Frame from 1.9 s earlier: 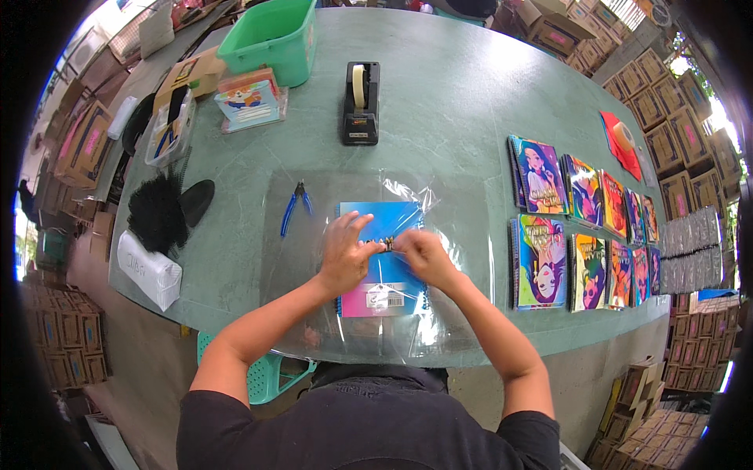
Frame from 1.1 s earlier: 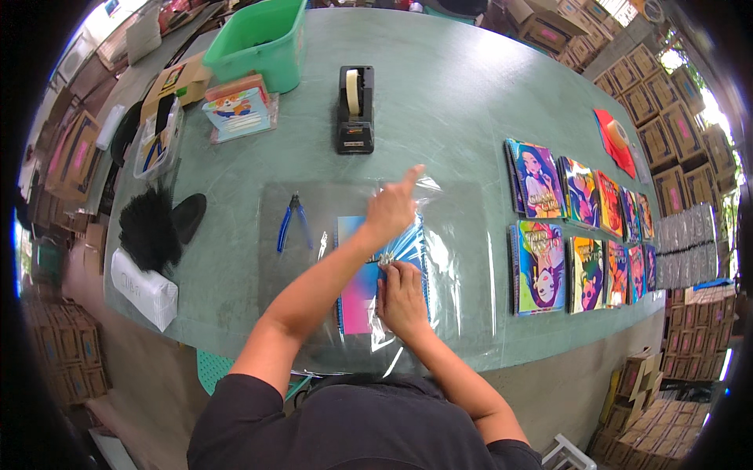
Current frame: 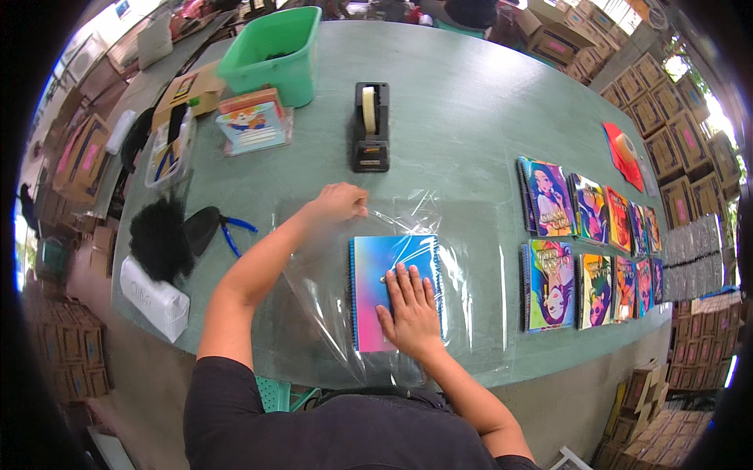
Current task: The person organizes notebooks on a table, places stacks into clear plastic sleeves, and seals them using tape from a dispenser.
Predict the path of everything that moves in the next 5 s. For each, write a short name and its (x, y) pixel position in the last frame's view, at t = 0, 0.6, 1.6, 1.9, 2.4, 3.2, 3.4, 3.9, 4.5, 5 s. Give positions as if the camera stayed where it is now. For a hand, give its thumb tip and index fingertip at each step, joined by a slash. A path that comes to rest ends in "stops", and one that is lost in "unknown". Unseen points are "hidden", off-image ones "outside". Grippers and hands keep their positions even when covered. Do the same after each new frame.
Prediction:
clear plastic wrapping sheet: (379, 290) (376, 291) (388, 297) (394, 298) (390, 295) (397, 298) stops
left hand: (368, 219)/(367, 200) (315, 239)/(312, 229) (350, 283)/(336, 284) (366, 291)/(353, 294) (405, 287)/(396, 288) (404, 311)/(407, 302) (390, 300)/(387, 296) (397, 297)/(383, 293) (392, 302)/(384, 297) (379, 259)/(372, 253)
right hand: (382, 308)/(393, 275) (381, 303)/(393, 268) (380, 297)/(383, 263) (398, 327)/(384, 265) (395, 330)/(399, 250) (401, 319)/(410, 274) (402, 322)/(413, 273) (408, 322)/(415, 308) (407, 320)/(412, 293) (404, 322)/(413, 300)

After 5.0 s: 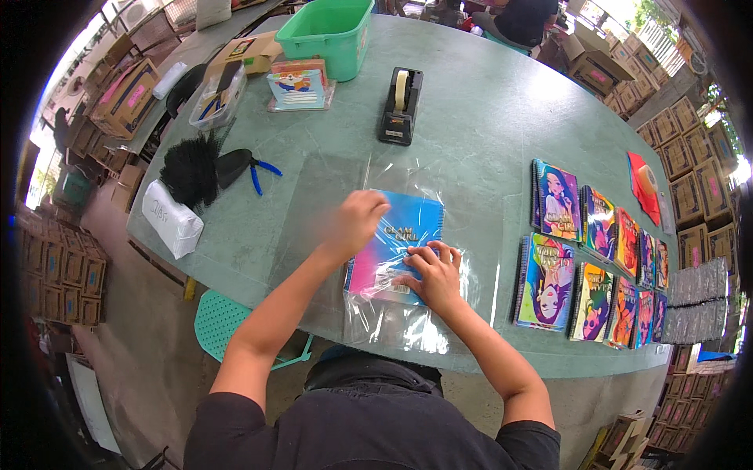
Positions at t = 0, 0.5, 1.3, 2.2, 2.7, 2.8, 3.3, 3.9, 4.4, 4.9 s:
clear plastic wrapping sheet: (395, 255) (397, 254) (364, 252) (371, 251) (394, 256) (395, 253) (391, 252) (395, 251) stops
left hand: (384, 212)/(379, 206) (394, 223)/(389, 221) (256, 248)/(247, 249) (283, 249)/(274, 234) (384, 248)/(376, 245) (382, 239)/(375, 244) (399, 250)/(390, 251) (392, 284)/(396, 263) (372, 203)/(372, 198) (411, 108)/(405, 120)
right hand: (396, 281)/(409, 262) (398, 284)/(415, 230) (399, 288)/(422, 233) (396, 285)/(415, 231) (407, 275)/(413, 216) (412, 275)/(413, 226) (398, 284)/(401, 237) (403, 280)/(398, 226) (404, 281)/(409, 257) (406, 264)/(410, 251)

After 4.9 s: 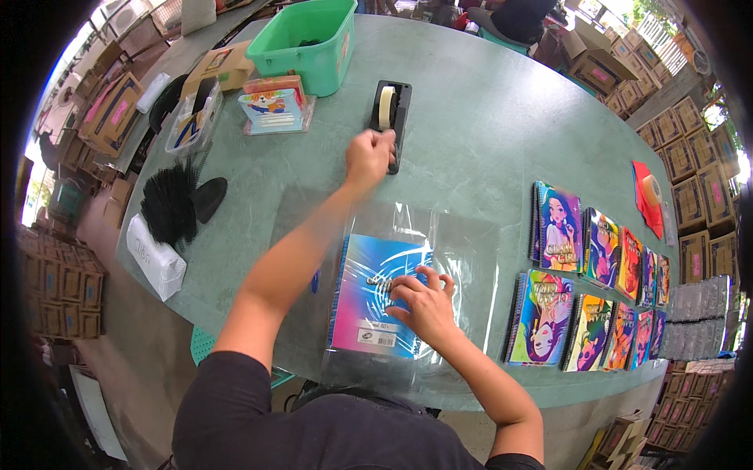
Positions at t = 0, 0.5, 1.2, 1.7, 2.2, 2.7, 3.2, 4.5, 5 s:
stack of blue and pink spiral notebooks: (380, 294) (380, 294) (380, 294) (377, 292) (411, 318) (405, 325) (401, 328) (390, 330) (391, 325)
clear plastic wrapping sheet: (380, 295) (376, 297) (377, 298) (377, 295) (411, 321) (405, 328) (401, 337) (389, 333) (391, 322)
left hand: (391, 132)/(384, 146) (363, 125)/(359, 141) (400, 284)/(387, 276) (358, 278)/(329, 253) (359, 350)/(384, 278) (367, 417)/(399, 409) (377, 349)/(385, 339) (362, 349)/(381, 341) (386, 127)/(381, 140)
right hand: (390, 311)/(394, 296) (387, 315)/(392, 263) (386, 312)/(404, 250) (407, 280)/(447, 250) (439, 360)/(443, 294) (451, 351)/(473, 338) (426, 365)/(425, 343) (413, 369)/(396, 339) (423, 363)/(400, 339)

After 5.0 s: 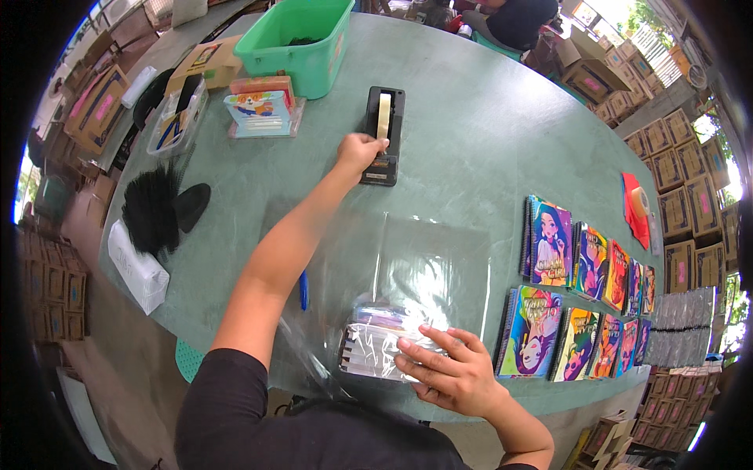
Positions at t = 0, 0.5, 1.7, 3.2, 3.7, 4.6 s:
stack of blue and pink spiral notebooks: (388, 348) (392, 344) (429, 366) (438, 352) (449, 350) (430, 357)
clear plastic wrapping sheet: (388, 345) (392, 346) (426, 366) (433, 355) (443, 363) (428, 364)
left hand: (385, 137)/(379, 151) (336, 195)/(333, 209) (404, 373)/(404, 306) (387, 388)/(424, 389) (420, 371)/(415, 368) (378, 383)/(410, 383)
right hand: (419, 384)/(398, 363) (421, 375)/(400, 351) (458, 378)/(474, 324) (458, 379)/(441, 362) (448, 382)/(431, 365) (446, 392)/(436, 373)

